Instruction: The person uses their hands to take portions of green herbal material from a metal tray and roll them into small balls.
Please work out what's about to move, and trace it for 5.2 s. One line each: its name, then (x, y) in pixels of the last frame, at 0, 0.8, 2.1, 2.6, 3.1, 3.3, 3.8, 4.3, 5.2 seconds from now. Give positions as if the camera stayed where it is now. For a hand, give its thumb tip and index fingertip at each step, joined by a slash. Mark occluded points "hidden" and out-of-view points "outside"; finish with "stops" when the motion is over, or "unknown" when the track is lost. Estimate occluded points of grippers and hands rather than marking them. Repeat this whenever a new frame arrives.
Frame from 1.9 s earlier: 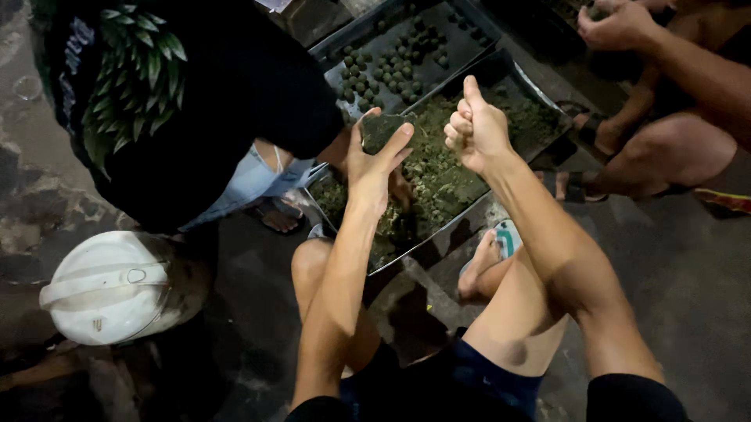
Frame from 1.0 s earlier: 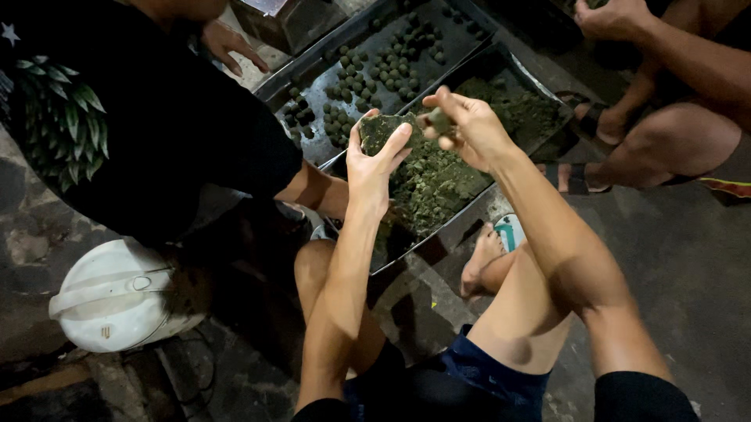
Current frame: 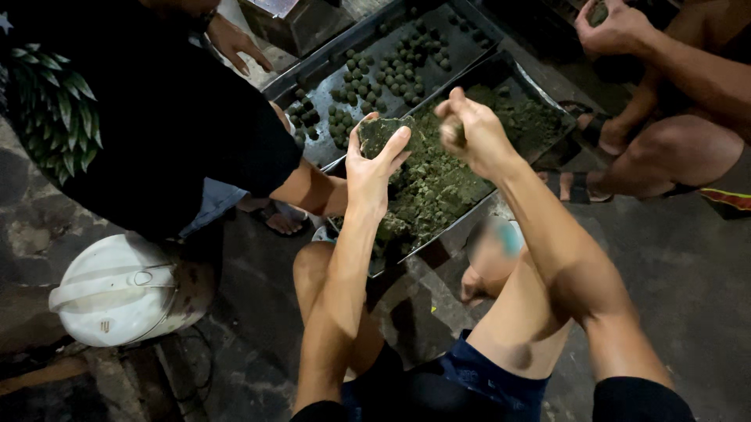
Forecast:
large lump of green herbal paste: (380, 136) (378, 135) (382, 137) (387, 134) (390, 134) (396, 132) (408, 124) (404, 123) (359, 136)
small green herbal ball: (454, 132) (452, 128) (468, 129) (462, 133) (479, 131) (467, 135) (479, 131) (473, 134) (423, 135)
left hand: (402, 134)/(378, 115) (398, 133)/(374, 115) (402, 133)/(378, 115) (407, 131)/(384, 114) (410, 132)/(387, 114) (414, 130)/(392, 113) (427, 122)/(409, 105) (422, 122)/(401, 105) (377, 133)/(355, 115)
right hand: (454, 93)/(435, 116) (458, 94)/(438, 114) (479, 85)/(446, 111) (460, 102)/(445, 106) (493, 89)/(458, 116) (484, 104)/(459, 114) (501, 101)/(466, 111) (470, 103)/(463, 108) (427, 95)/(410, 121)

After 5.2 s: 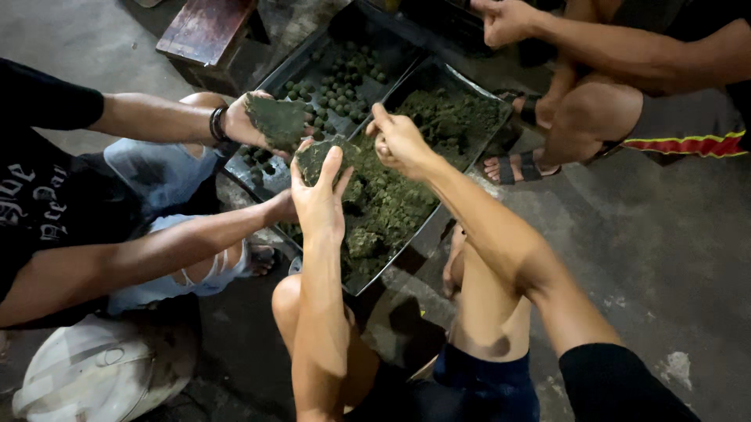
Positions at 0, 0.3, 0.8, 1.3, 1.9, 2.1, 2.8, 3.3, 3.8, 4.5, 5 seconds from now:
large lump of green herbal paste: (318, 162) (317, 163) (320, 163) (350, 157) (379, 152) (365, 151) (298, 173) (327, 167) (338, 166) (344, 164) (348, 173)
small green herbal ball: (382, 146) (368, 149) (380, 152) (413, 163) (432, 165) (422, 162) hidden hidden hidden hidden hidden
left hand: (334, 156)/(310, 142) (328, 156)/(306, 142) (331, 157)/(308, 144) (365, 148)/(346, 135) (394, 145)/(376, 133) (381, 145)/(361, 132) (310, 167)/(286, 154) (333, 164)/(321, 153) (347, 161)/(329, 148) (358, 160)/(342, 148) (351, 176)/(334, 165)
right hand: (379, 107)/(368, 134) (361, 119)/(354, 142) (370, 127)/(366, 151) (403, 137)/(398, 155) (423, 137)/(419, 163) (412, 146)/(412, 161) (399, 203)/(397, 201) (355, 164)/(347, 121) (359, 177)/(348, 145) (364, 167)/(359, 148) (397, 116)/(414, 144)

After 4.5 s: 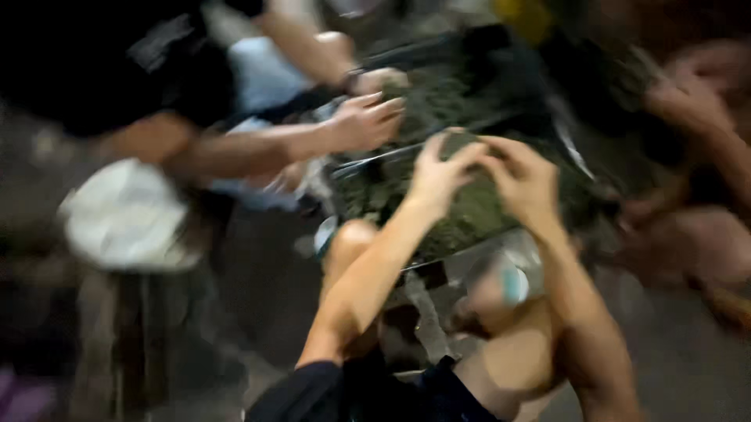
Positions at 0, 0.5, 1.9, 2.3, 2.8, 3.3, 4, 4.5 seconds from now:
small green herbal ball: hidden hidden hidden (509, 165) (533, 162) (528, 162) (534, 169) (532, 172)
left hand: (474, 150)/(460, 133) (457, 162)/(438, 146) (481, 149)/(466, 127) (472, 145)/(457, 127) stops
right hand: (482, 158)/(486, 139) (520, 131)/(522, 164) (545, 128)/(525, 162) (513, 140)/(494, 140) (562, 126)/(519, 150) (540, 134)/(519, 135) (550, 135)/(515, 157) (548, 135)/(517, 157)

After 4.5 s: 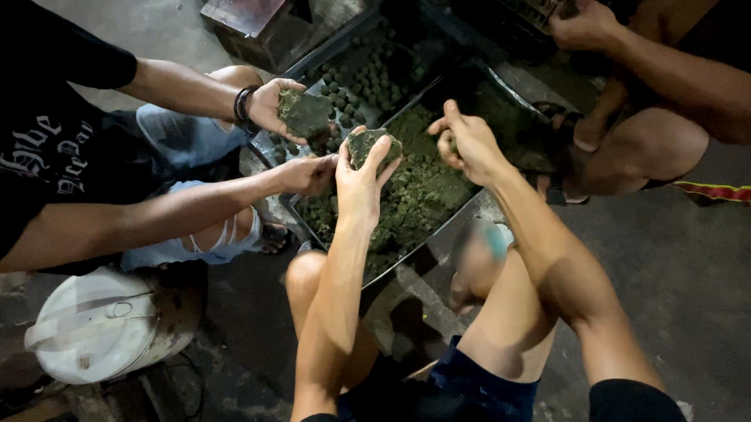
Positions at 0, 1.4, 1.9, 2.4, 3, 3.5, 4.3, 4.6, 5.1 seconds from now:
large lump of green herbal paste: (371, 148) (361, 152) (350, 149) (344, 149) (376, 147) (377, 146) (377, 148) (374, 151) (371, 154)
small green herbal ball: (452, 143) (446, 144) (453, 148) (445, 110) hidden hidden hidden hidden hidden
small green herbal ball: hidden hidden hidden hidden hidden hidden hidden (402, 134) (425, 132)
left hand: (382, 143)/(364, 128) (372, 147)/(354, 129) (357, 143)/(340, 127) (343, 149)/(327, 129) (383, 151)/(367, 126) (386, 150)/(370, 124) (383, 151)/(369, 130) (379, 150)/(366, 131) (376, 150)/(362, 131)
right hand: (452, 104)/(433, 133) (453, 104)/(433, 133) (466, 105)/(451, 139) (437, 116)/(443, 101) (399, 146)/(389, 129) (396, 148)/(391, 130) (398, 149)/(394, 131) (411, 131)/(399, 122) (458, 95)/(453, 127)

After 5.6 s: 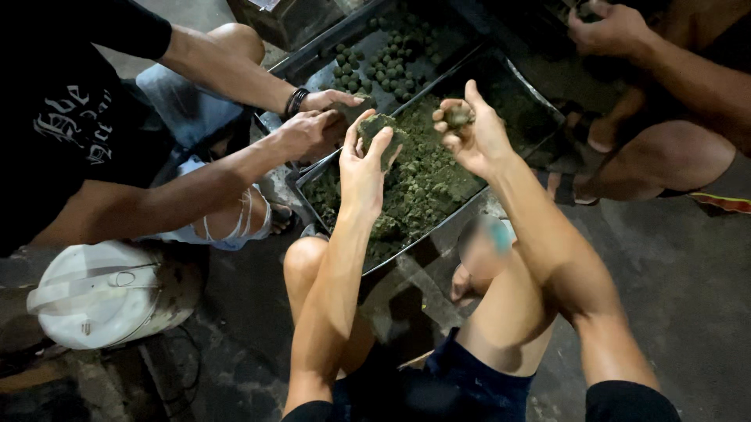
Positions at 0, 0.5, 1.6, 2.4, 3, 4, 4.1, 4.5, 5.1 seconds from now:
small green herbal ball: (459, 116) (438, 121) hidden (446, 118) (466, 123) (443, 124) (441, 124) (464, 126) (455, 126)
left hand: (385, 132)/(374, 112) (384, 132)/(372, 111) (386, 134)/(372, 113) (388, 133)/(375, 111) (393, 131)/(380, 112) (399, 131)/(387, 109) (401, 130)/(388, 108) (398, 126)/(386, 105) (393, 124)/(382, 102)
right hand: (474, 83)/(450, 109) (447, 97)/(434, 107) (461, 81)/(441, 106) (450, 98)/(436, 105) (474, 85)/(443, 108) (478, 77)/(456, 106) (456, 88)/(437, 107) (476, 74)/(452, 110) (466, 82)/(442, 115)

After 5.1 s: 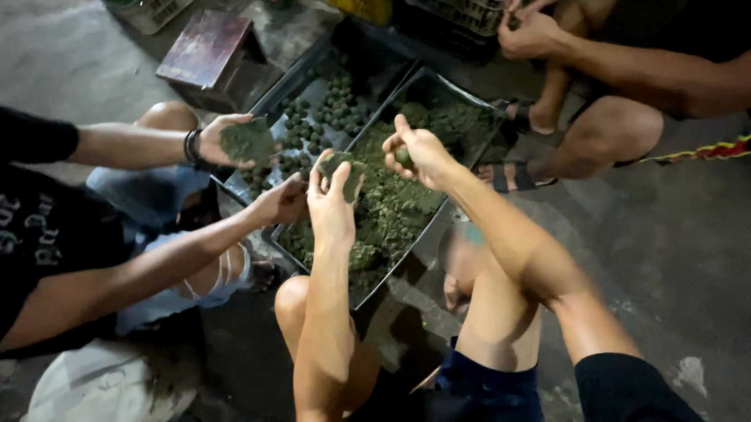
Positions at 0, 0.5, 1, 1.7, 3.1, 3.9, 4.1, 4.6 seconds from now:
large lump of green herbal paste: (341, 173) (335, 181) (314, 186) (313, 188) (352, 180) (352, 188) (340, 188) (343, 188)
small green herbal ball: (404, 156) (399, 162) (409, 161) (388, 145) hidden hidden hidden hidden
left hand: (344, 169)/(330, 153) (336, 178)/(321, 163) (312, 182)/(296, 166) (304, 185)/(294, 168) (353, 183)/(349, 167) (341, 180)/(343, 172) (334, 180)/(334, 174) (333, 182)/(332, 175)
right hand: (401, 117)/(390, 149) (397, 125)/(388, 164) (405, 123)/(398, 160) (391, 157)/(391, 138) (366, 179)/(355, 171) (370, 171)/(357, 168) (388, 144)/(378, 152) (383, 124)/(381, 155)

